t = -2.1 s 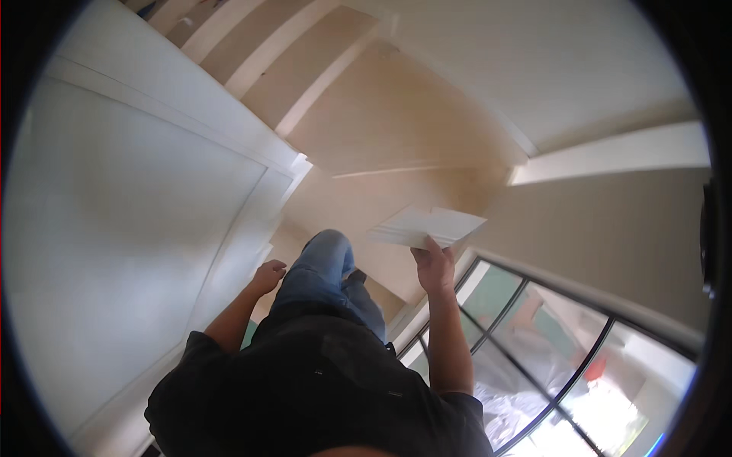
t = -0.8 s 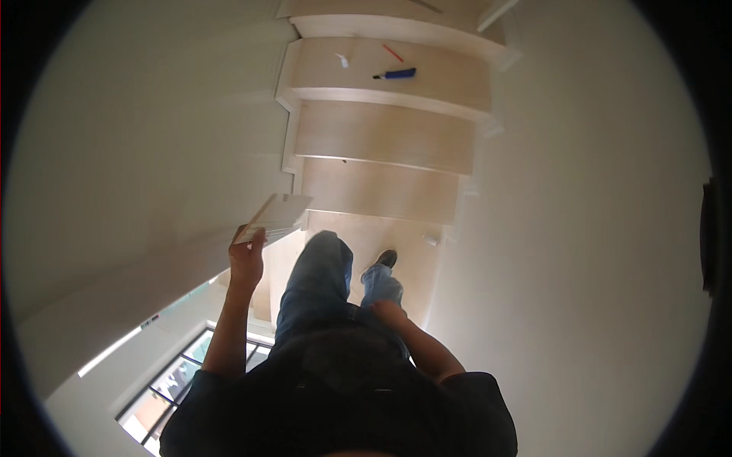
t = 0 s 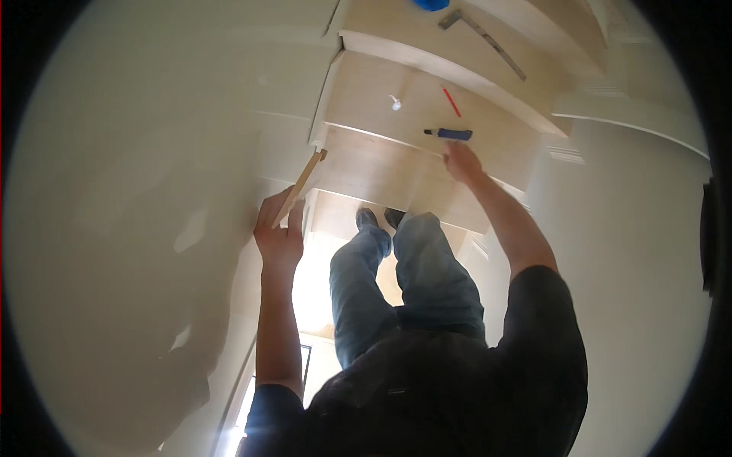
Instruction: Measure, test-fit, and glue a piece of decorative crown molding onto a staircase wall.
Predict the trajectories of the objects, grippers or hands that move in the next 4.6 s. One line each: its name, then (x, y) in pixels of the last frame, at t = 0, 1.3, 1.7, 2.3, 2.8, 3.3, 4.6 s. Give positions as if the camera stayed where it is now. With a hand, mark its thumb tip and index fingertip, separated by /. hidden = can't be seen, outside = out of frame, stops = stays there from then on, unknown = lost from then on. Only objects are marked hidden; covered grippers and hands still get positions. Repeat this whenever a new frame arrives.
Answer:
short notched white molding piece: (300, 186) (340, 56) (341, 52) (345, 50) (349, 50) (348, 50) (349, 59)
blue utility knife: (451, 134) (473, 113) (467, 105) stops
red pencil: (452, 102) (458, 89) stops
left hand: (300, 202)/(295, 190) (332, 53)/(318, 58) (330, 54)/(315, 57) (333, 48)/(321, 50) (335, 48)/(325, 51) (334, 43)/(325, 48) (335, 44)/(324, 39)
right hand: (446, 153)/(447, 147) (448, 108)/(448, 96) (355, 51)/(350, 48) (345, 57)/(341, 45) (344, 56)/(343, 43) (345, 55)/(345, 43) (349, 60)/(345, 46)

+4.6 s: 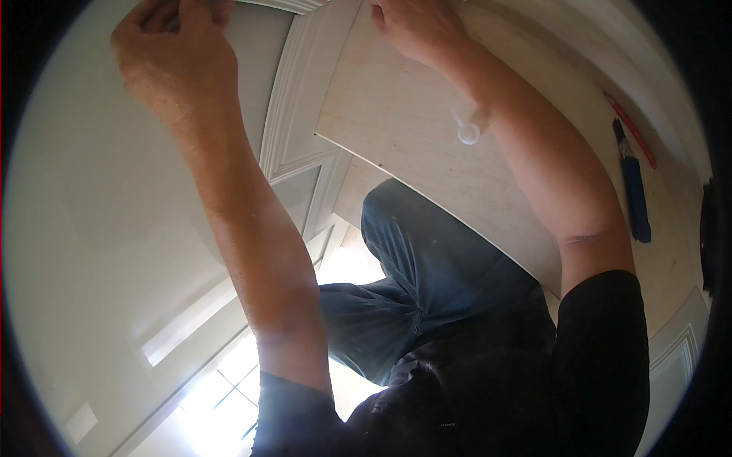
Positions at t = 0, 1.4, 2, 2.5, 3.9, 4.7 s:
short notched white molding piece: (280, 5) (210, 0) outside (223, 1) outside outside
left hand: outside (254, 17)/outside (269, 15)/outside (268, 11)/outside (257, 21)/(196, 4) (166, 39)/(154, 23)

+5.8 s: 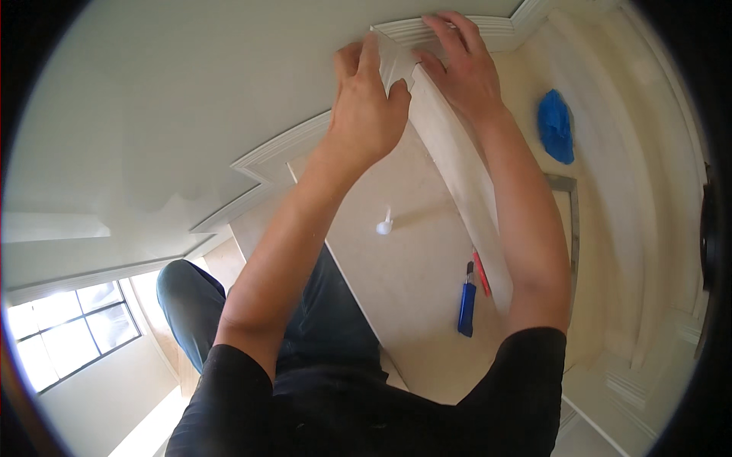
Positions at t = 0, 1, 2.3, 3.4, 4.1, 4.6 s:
short notched white molding piece: (395, 62) (396, 78) (407, 82) (390, 68) (400, 71) (396, 70)
longer mitered white molding piece: (448, 34) hidden hidden (403, 32) (413, 36) (422, 33)
left hand: (400, 84)/(371, 37) (389, 85)/(377, 34) (372, 70)/(363, 29) (382, 111)/(365, 63) (378, 88)/(377, 38) (378, 93)/(363, 43)
right hand: (419, 50)/(426, 19) (441, 32)/(467, 15) (437, 55)/(448, 18) (435, 41)/(450, 11) stops

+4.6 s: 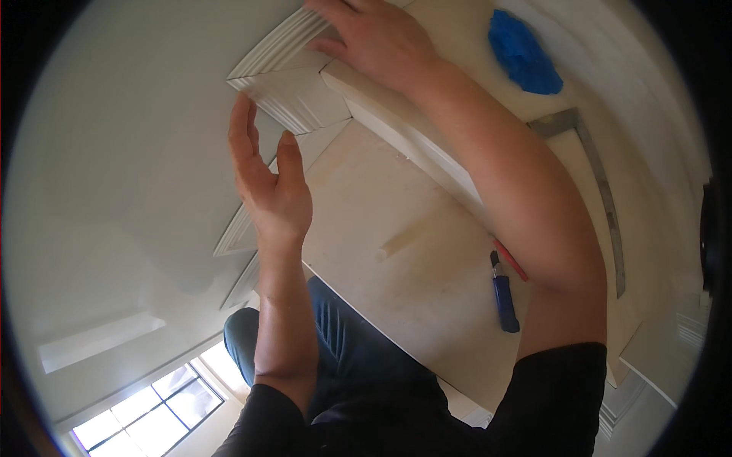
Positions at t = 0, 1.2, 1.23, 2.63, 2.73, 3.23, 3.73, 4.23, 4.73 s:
right hand: (321, 37)/outside (326, 34)/(323, 1) (326, 34)/(323, 1) (321, 41)/(316, 2) (323, 41)/(318, 1) (325, 39)/(319, 3) (325, 38)/(316, 4) (317, 29)/(308, 0) (326, 26)/(317, 14)

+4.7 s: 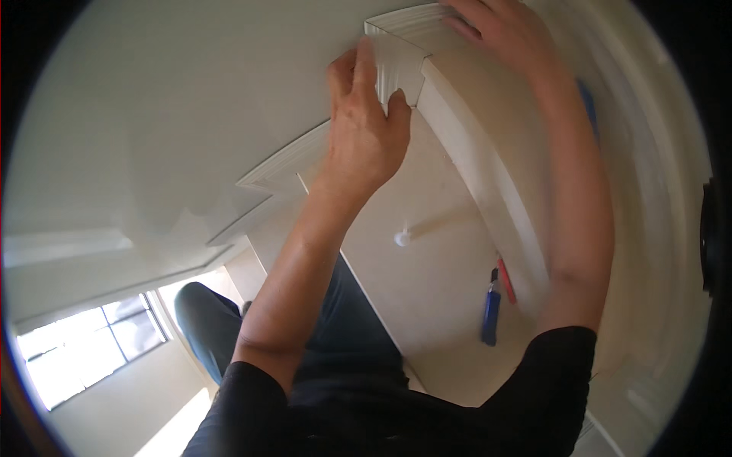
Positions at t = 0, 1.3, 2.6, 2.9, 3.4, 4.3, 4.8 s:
short notched white molding piece: (397, 66) (406, 68) (401, 73) (402, 70) (405, 71) (418, 86) (372, 107)
longer mitered white molding piece: (429, 27) (435, 24) (442, 44) (424, 37) (435, 35) (458, 47) (420, 49)
left hand: (390, 98)/(365, 45) (379, 103)/(382, 55) (368, 87)/(357, 46) (375, 83)/(364, 42) (385, 59)/(364, 42) (412, 54)/(402, 57) (353, 47)/(344, 71)
right hand: (454, 23)/(449, 9) (448, 23)/(449, 7) (452, 19)/(457, 2) (452, 21)/(457, 5) (445, 30)/(454, 6) (439, 49)/(445, 21) (404, 43)/(392, 7)

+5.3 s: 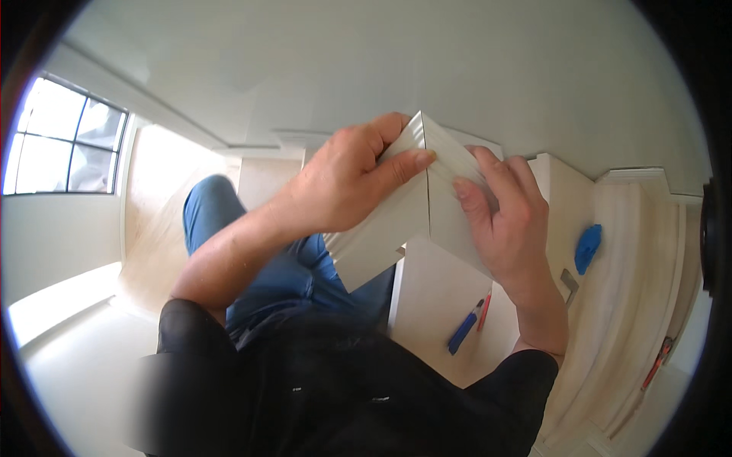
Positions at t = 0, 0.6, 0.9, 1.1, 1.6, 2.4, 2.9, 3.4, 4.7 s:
short notched white molding piece: (380, 223) (276, 289) (272, 289) (266, 290) (265, 289) (255, 291) (264, 290) (268, 289) (259, 306)
longer mitered white molding piece: (460, 200) (357, 291) (349, 296) (343, 298) (340, 296) (328, 292) (338, 290) (339, 291) (325, 298)
left hand: (421, 154)/(411, 153) (313, 222)/(319, 210) (313, 239)/(318, 208) (305, 239)/(314, 208) (312, 247)/(311, 204) (303, 253)/(298, 204) (311, 247)/(306, 198) (310, 250)/(311, 201) (302, 274)/(294, 212)
right hand: (457, 180)/(471, 147) (338, 247)/(366, 217) (331, 254)/(363, 223) (324, 255)/(358, 221) (323, 248)/(354, 216) (313, 251)/(346, 212) (321, 245)/(354, 210) (323, 244)/(354, 210) (316, 263)/(340, 230)

